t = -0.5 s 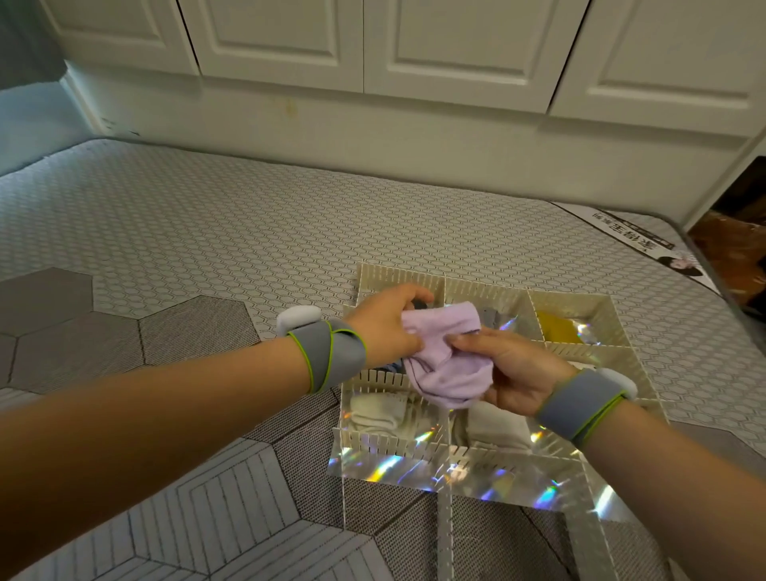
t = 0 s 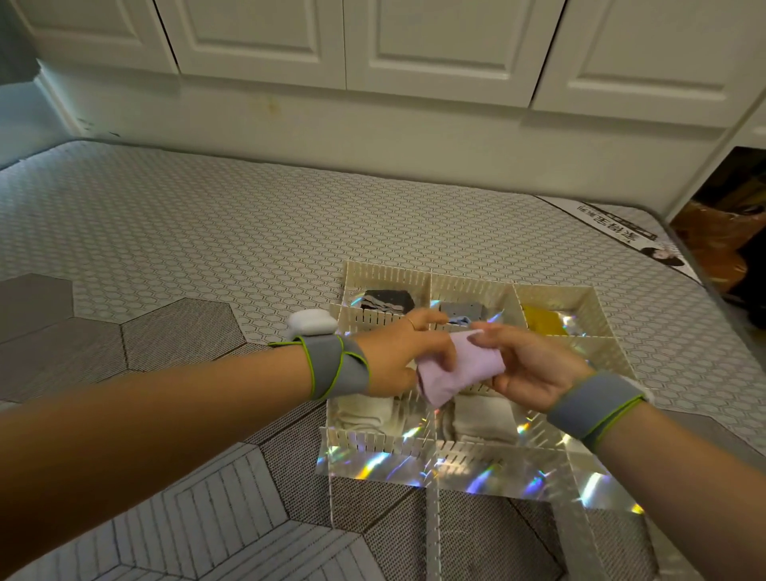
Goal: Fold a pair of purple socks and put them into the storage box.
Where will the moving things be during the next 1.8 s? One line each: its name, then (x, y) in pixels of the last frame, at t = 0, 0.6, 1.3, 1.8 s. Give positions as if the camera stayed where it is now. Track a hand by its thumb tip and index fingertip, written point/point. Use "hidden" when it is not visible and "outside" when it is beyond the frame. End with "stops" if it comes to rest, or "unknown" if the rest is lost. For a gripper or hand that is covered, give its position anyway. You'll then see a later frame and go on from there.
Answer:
light purple socks: (457, 365) (526, 367) (575, 428) (568, 425)
left hand: (418, 367)/(454, 360) (495, 362)/(497, 315) (487, 391)/(498, 379) (467, 381)/(479, 377)
right hand: (465, 336)/(459, 328) (535, 355)/(530, 338) (587, 423)/(602, 413) (569, 404)/(571, 414)

